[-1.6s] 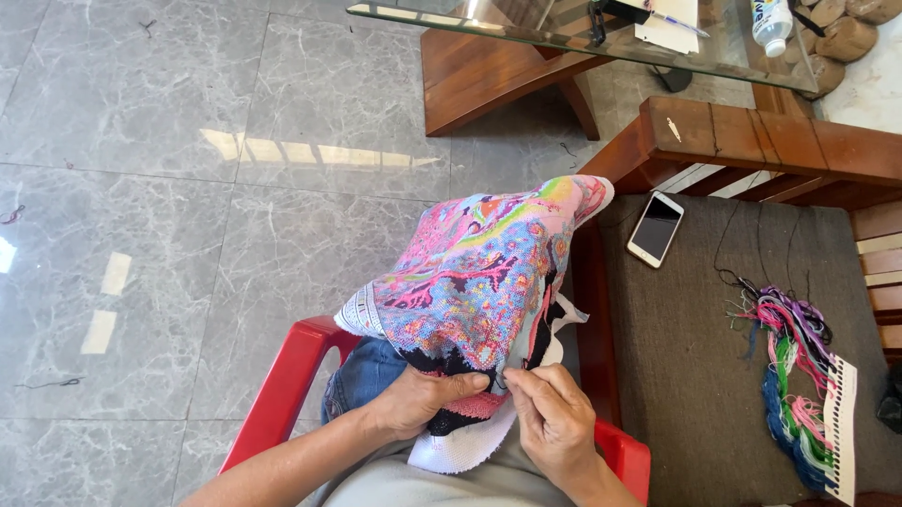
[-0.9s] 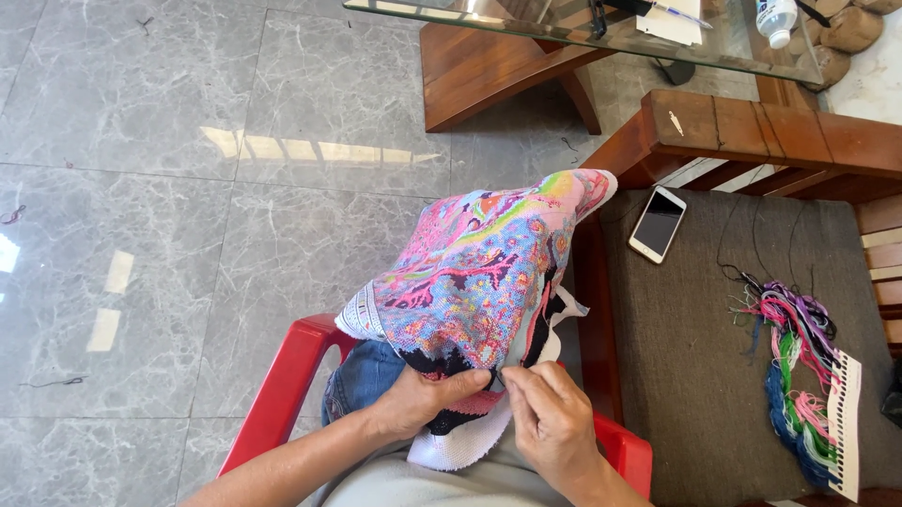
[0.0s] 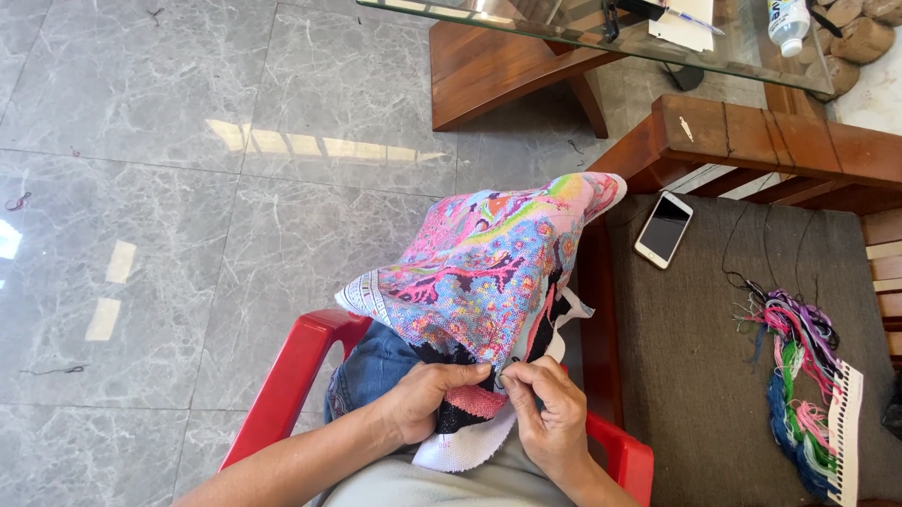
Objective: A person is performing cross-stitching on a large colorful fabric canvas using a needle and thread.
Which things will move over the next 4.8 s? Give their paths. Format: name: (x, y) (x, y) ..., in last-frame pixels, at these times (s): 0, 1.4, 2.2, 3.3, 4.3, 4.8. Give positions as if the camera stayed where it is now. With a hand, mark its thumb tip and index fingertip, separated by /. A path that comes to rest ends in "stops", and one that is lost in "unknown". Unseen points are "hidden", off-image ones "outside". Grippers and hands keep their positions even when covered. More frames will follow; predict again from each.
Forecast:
needle with black thread: (500, 375) (509, 377) (502, 342) (502, 363) stops
left hand: (488, 371)/(490, 369) (493, 376)/(489, 358) (503, 389)/(503, 351) (490, 369)/(493, 335) stops
right hand: (507, 381)/(503, 373) (516, 377)/(516, 386) (515, 346)/(511, 348) (516, 371)/(509, 358) stops

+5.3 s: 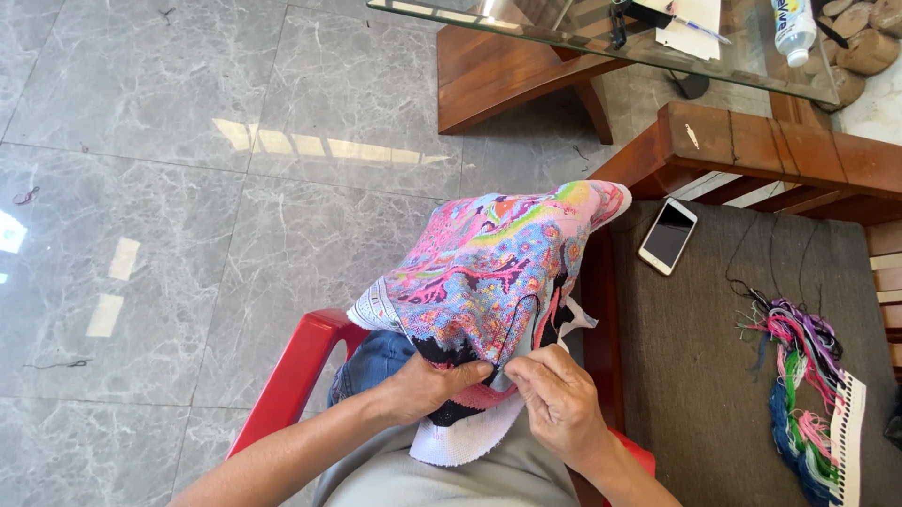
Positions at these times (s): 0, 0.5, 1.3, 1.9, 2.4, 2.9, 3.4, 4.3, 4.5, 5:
needle with black thread: (502, 369) (513, 370) (508, 368) (517, 386) (518, 445) (518, 414) (517, 380) (513, 377) (509, 376) (505, 379)
left hand: (492, 363)/(495, 350) (497, 367)/(505, 336) (508, 393)/(512, 358) (508, 397)/(515, 367) (504, 395)/(508, 365) (497, 394)/(504, 359) (495, 400)/(499, 372) (496, 373)/(497, 353) (496, 373)/(498, 369) (494, 375)/(500, 376)
right hand: (512, 372)/(509, 369) (520, 370)/(519, 373) (514, 382)/(514, 365) (523, 398)/(526, 386) (538, 481)/(533, 480) (602, 485)/(597, 484) (527, 388)/(527, 377) (524, 386)/(519, 378) (521, 386)/(515, 377) (514, 384)/(512, 380)

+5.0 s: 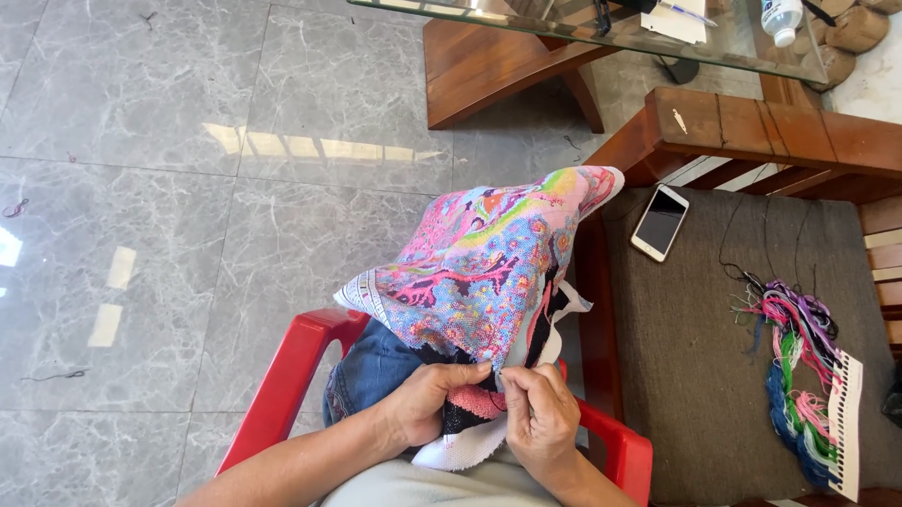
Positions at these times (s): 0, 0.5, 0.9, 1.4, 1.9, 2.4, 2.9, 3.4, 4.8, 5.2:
needle with black thread: (499, 372) (504, 373) (496, 363) (578, 245) (508, 351) (498, 356) (495, 357) (495, 361) (496, 367) (506, 368)
left hand: (488, 369)/(494, 369) (492, 371)/(496, 354) (501, 387)/(499, 370) (489, 383)/(494, 368) (484, 359)/(494, 327) (485, 361)/(492, 329) (485, 359)/(489, 325) (484, 363)/(490, 337) (486, 365)/(492, 336) (496, 384)/(501, 344)
right hand: (508, 376)/(506, 372) (511, 376)/(511, 382) (504, 369)/(505, 364) (642, 200)/(634, 210) (521, 365)/(513, 351) (516, 364)/(507, 350) (507, 364)/(505, 355) (505, 365)/(504, 359) (500, 372)/(504, 366) (513, 375)/(511, 363)

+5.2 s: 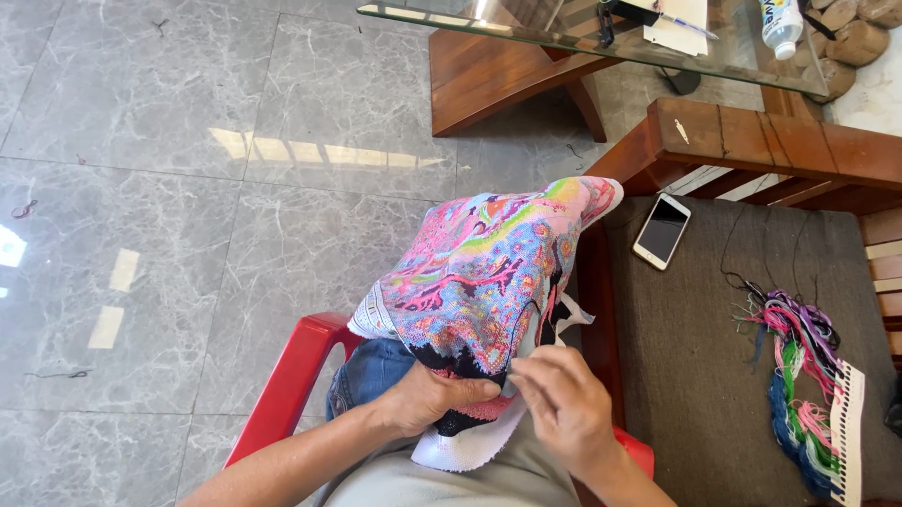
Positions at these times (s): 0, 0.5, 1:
needle with black thread: (510, 370) (502, 428) hidden
left hand: (500, 387)/(506, 347) (500, 390)/(502, 366) (493, 392)/(499, 370)
right hand: (517, 378)/(516, 366) (515, 454)/(519, 463) unknown

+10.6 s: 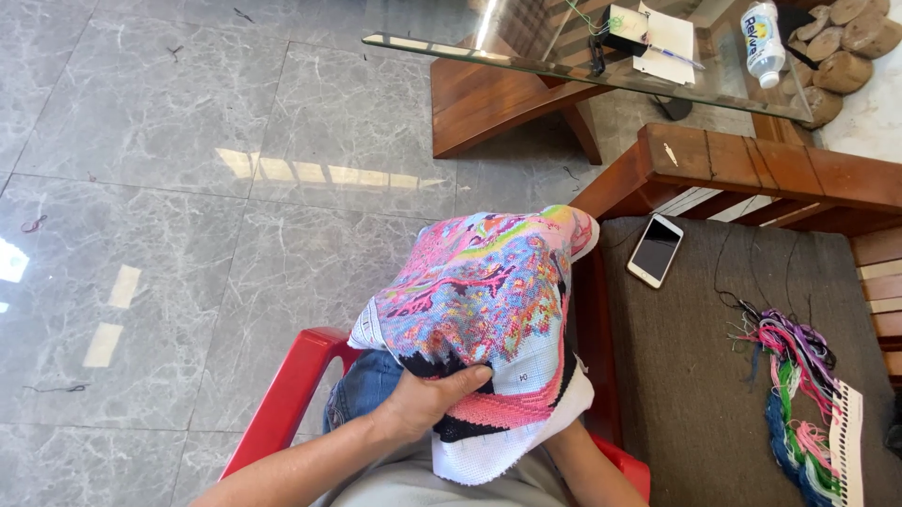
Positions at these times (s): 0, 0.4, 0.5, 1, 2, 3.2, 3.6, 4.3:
needle with black thread: hidden hidden hidden hidden (476, 386) (589, 358) (604, 391) (510, 396)
left hand: (487, 369)/(481, 327) (452, 349)/(462, 319) (448, 342)/(459, 309) (429, 351)/(447, 317) (477, 393)/(487, 353) (471, 411)/(485, 367) (492, 403)/(504, 363) (499, 403)/(507, 366)

